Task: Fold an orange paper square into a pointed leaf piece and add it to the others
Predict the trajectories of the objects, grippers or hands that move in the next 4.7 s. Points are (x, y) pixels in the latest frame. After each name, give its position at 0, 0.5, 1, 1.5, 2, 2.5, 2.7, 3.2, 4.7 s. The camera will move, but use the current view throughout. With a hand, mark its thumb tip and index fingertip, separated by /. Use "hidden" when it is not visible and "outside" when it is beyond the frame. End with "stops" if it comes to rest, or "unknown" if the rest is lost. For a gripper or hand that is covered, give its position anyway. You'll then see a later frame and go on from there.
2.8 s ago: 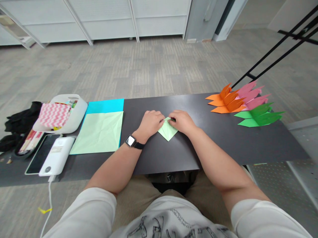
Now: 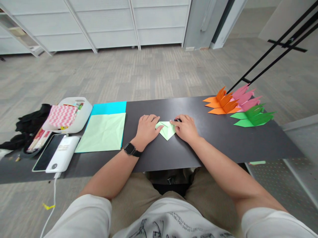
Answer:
left hand: (162, 126)/(160, 120) (164, 128)/(162, 124) (162, 122)/(163, 124) (163, 124)/(161, 126) (165, 124)/(164, 126) (165, 125)/(166, 127) (165, 125)/(166, 127) (164, 127)/(167, 127) (158, 136)/(160, 132)
right hand: (176, 125)/(169, 123) (175, 124)/(171, 118) (173, 126)/(171, 127) (170, 130)/(169, 127) stops

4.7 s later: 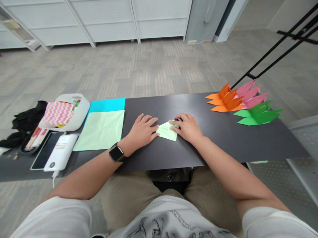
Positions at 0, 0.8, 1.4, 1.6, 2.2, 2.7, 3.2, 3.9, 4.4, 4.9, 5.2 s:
light green folded paper: (167, 131) (169, 131) (168, 130) (168, 130) (166, 132) (167, 130) (168, 128) (168, 125) stops
left hand: (158, 134)/(160, 130) (169, 142)/(166, 130) (165, 125)/(165, 120) (161, 122)/(162, 118) (162, 129)/(162, 130) (163, 125)/(162, 128) (158, 124)/(162, 124) (159, 127)/(162, 129) (163, 134)/(162, 131) (162, 127)/(162, 129) (162, 125)/(163, 127)
right hand: (172, 127)/(170, 123) (172, 128)/(170, 122) (172, 127)/(172, 118) (172, 127)/(173, 122) (170, 132)/(169, 124) (170, 128)/(169, 119) (176, 126)/(177, 127) (176, 127)/(173, 123) (177, 126)/(173, 123) (175, 127)/(173, 123) (174, 129)/(172, 126)

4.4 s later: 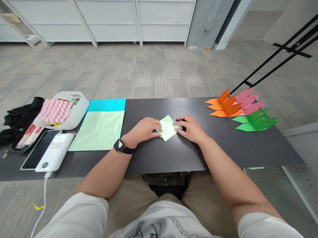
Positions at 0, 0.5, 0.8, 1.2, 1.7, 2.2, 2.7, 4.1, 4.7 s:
light green folded paper: (167, 128) (168, 127) (168, 126) (169, 128) (167, 133) (169, 133) (169, 135) (169, 124) (167, 126)
left hand: (162, 136)/(162, 133) (162, 129)/(162, 131) (162, 127)/(163, 129) (166, 133)/(165, 127) (162, 130)/(166, 130) (164, 129)/(158, 133) (163, 128)/(161, 131) (157, 133)/(167, 132) (166, 134)/(163, 135)
right hand: (176, 129)/(173, 126) (175, 130)/(173, 125) (173, 132)/(172, 129) (175, 127)/(172, 129) (172, 133)/(168, 129) (175, 127)/(174, 128) (175, 127)/(170, 120) (179, 125)/(174, 126) (179, 127)/(176, 127)

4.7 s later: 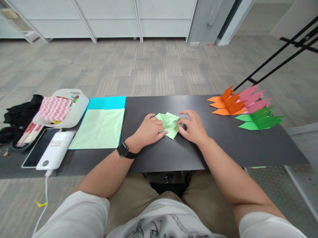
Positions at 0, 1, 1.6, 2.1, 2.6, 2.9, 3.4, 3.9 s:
left hand: (167, 132)/(164, 133) (164, 134)/(171, 128) (165, 129)/(168, 123) (164, 126)/(165, 122) (165, 125)/(165, 122) (166, 126)/(165, 122) (167, 126)/(165, 123) (164, 126)/(164, 122)
right hand: (180, 125)/(178, 126) (179, 122)/(177, 122) (180, 120)/(178, 121) (179, 122)/(177, 120) (172, 130)/(168, 130) (173, 130)/(169, 128) (179, 123)/(176, 122) (184, 118)/(181, 117)

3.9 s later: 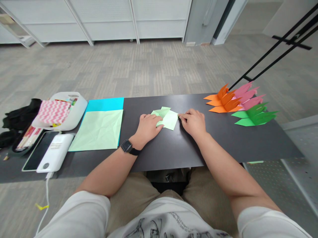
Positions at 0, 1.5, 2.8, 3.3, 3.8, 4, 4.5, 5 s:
light green folded paper: (166, 118) (167, 114) (167, 111) (167, 111) (167, 111) (167, 111) (159, 117) (160, 119)
left hand: (162, 125)/(162, 122) (153, 126)/(158, 119) (167, 135)/(168, 123) (162, 134)/(161, 123) (154, 127)/(149, 125) (146, 116)/(145, 117) (160, 126)/(163, 125) (158, 128)/(160, 127)
right hand: (181, 117)/(179, 116) (176, 123)/(172, 122) (173, 127)/(169, 121) (173, 126)/(169, 121) (173, 126)/(169, 121) (173, 126)/(169, 121) (169, 133)/(164, 133) (168, 135)/(166, 137)

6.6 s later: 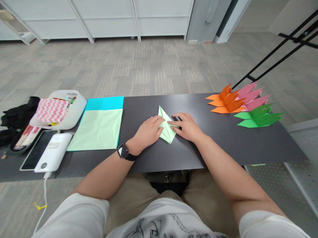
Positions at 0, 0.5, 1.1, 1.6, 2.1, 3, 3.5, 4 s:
left hand: (162, 128)/(166, 122) (164, 130)/(166, 125) (164, 131)/(166, 123) (165, 131)/(167, 124) (165, 131)/(166, 124) (167, 138)/(170, 126) stops
right hand: (172, 127)/(167, 124) (171, 124)/(166, 120) (168, 136)/(167, 120) (167, 137)/(167, 117) (169, 131)/(168, 115) (174, 126)/(170, 125) (169, 123)/(167, 116) (166, 117)/(165, 110)

